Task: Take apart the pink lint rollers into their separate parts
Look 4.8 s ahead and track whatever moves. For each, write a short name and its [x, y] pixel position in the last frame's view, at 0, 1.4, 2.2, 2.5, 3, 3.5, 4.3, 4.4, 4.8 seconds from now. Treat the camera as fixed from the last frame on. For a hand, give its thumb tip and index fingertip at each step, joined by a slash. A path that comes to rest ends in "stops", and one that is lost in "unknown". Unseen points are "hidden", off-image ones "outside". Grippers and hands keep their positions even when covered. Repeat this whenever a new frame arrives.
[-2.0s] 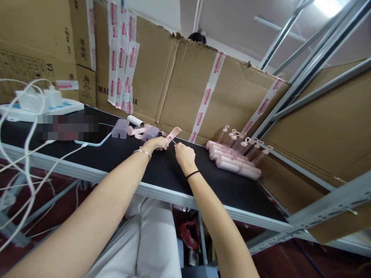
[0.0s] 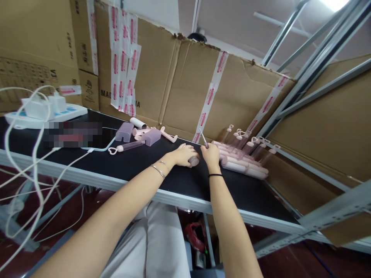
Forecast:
small screwdriver: [205, 141] [212, 141] [192, 140] [189, 142] [189, 143] [190, 143] [192, 144] [193, 145] [209, 141]
white lint roll: [192, 160] [196, 149] [187, 148] [175, 140] [174, 139] [174, 139] [173, 140] [166, 142] [173, 147]
round pink end cap: hidden hidden [181, 143] [176, 135] [176, 135] [176, 136] [176, 139] [176, 146] hidden
left hand: [189, 166]/[198, 159] [181, 152]/[188, 146] [183, 148]/[184, 139] [178, 139]/[178, 130] [178, 138]/[178, 129] [178, 139]/[179, 131] [175, 142]/[172, 129] [173, 141]/[172, 127] [187, 157]/[195, 152]
right hand: [204, 148]/[202, 150] [204, 144]/[209, 139] [194, 149]/[193, 142] [193, 144]/[192, 147] [193, 144]/[192, 148] [194, 144]/[193, 150] [191, 147]/[194, 150] [193, 149]/[194, 152] [207, 149]/[203, 150]

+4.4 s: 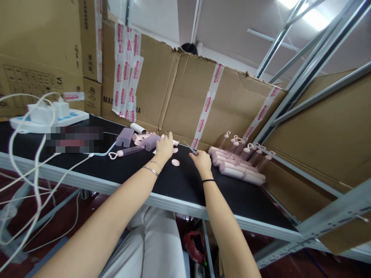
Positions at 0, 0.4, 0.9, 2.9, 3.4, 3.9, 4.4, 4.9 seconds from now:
small screwdriver: [192, 151] [208, 146] [210, 145] hidden hidden hidden [205, 146] [201, 144]
white lint roll: [165, 147] [173, 152] [159, 143] stops
pink lint roller frame with handle: hidden hidden hidden [209, 149] [190, 150] [190, 136] [194, 144] [195, 142]
white lint roll: hidden hidden hidden [201, 147] [184, 151] [190, 142] [198, 147] [200, 145]
left hand: [172, 146]/[171, 133] [186, 162]/[194, 157] [176, 149]/[177, 148] [178, 154]/[179, 145] [187, 143]/[184, 139] [183, 140]/[178, 139] [190, 158]/[189, 150] [189, 155]/[190, 149]
right hand: [191, 154]/[193, 157] [205, 154]/[202, 156] [207, 153]/[203, 155] [214, 146]/[211, 145] [197, 147]/[195, 144] [203, 144]/[202, 146] [195, 145]/[197, 151] [194, 144]/[193, 147]

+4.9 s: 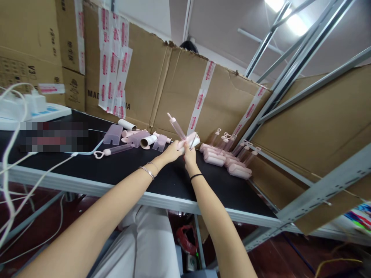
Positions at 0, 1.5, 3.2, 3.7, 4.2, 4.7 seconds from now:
left hand: [181, 153]/[182, 147] [180, 162]/[182, 154] [182, 155]/[185, 146] [184, 154]/[186, 143] [180, 148]/[177, 144] [182, 148]/[182, 140]

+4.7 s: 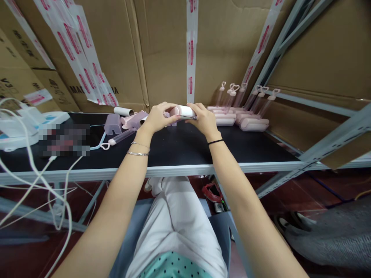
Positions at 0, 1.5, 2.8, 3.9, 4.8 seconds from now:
small screwdriver: hidden [209, 107] [200, 131] hidden hidden
pink lint roller frame with handle: [177, 112] [174, 112] [205, 111] [184, 113] [188, 110]
white lint roll: [185, 111] [173, 119] [210, 112] [191, 111] [194, 111]
translucent purple roller cover: [171, 122] hidden [164, 117] [154, 118] [154, 118]
left hand: [179, 117]/[177, 109] [169, 111]/[167, 110] [164, 122]/[159, 115] [190, 124]/[186, 120] [187, 124]/[185, 112]
right hand: [188, 118]/[188, 105] [207, 110]/[205, 103] [217, 109]/[209, 110] [187, 110]/[185, 114] [187, 110]/[186, 114]

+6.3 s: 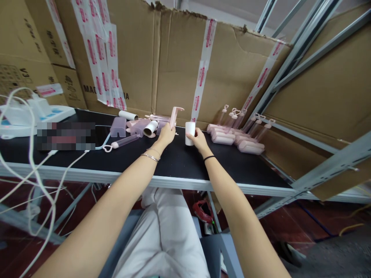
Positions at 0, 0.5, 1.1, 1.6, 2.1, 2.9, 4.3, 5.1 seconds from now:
small screwdriver: hidden hidden [198, 140] [188, 136] [189, 137] [188, 136] [179, 138] [176, 139]
pink lint roller frame with handle: [174, 117] [185, 134] [190, 140] [186, 139] [188, 141] [186, 140] [176, 139] [176, 139]
white lint roll: [190, 133] [191, 129] [184, 135] [180, 134] [182, 136] [180, 135] [169, 129] [163, 126]
left hand: [174, 127]/[173, 127] [188, 138]/[185, 124] [186, 140]/[186, 129] [182, 137]/[182, 130] [185, 141]/[186, 132] [185, 140]/[182, 130] [165, 117]/[164, 117] [160, 116]/[157, 116]
right hand: [187, 134]/[191, 131] [186, 133]/[188, 129] [199, 142]/[201, 139] [190, 136]/[187, 138] [191, 137]/[189, 139] [189, 136]/[185, 136] [180, 139]/[177, 139] [178, 141]/[175, 141]

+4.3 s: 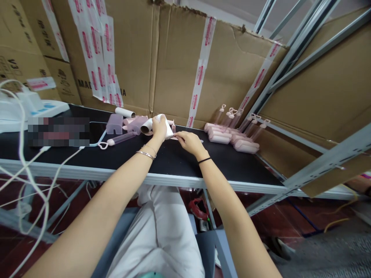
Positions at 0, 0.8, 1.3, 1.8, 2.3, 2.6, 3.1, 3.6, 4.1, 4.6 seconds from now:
small screwdriver: [176, 137] [173, 138] [187, 135] hidden hidden hidden hidden hidden hidden hidden
pink lint roller frame with handle: [173, 137] [173, 137] [173, 137] [187, 140] [177, 127] [177, 127] [179, 129] stops
white lint roll: [166, 127] [161, 124] [160, 117] [164, 126] [155, 135] stops
left hand: [163, 114]/[162, 115] [157, 114]/[154, 114] [164, 115]/[155, 104] [173, 127]/[170, 119] [179, 131]/[177, 135] [178, 129]/[177, 136] [180, 130]/[179, 136] [180, 129]/[177, 139] stops
right hand: [177, 137]/[174, 137] [176, 139]/[172, 139] [182, 136]/[184, 132] [197, 136]/[195, 136] [195, 127]/[193, 126] [184, 138]/[183, 137] [185, 136]/[185, 139] stops

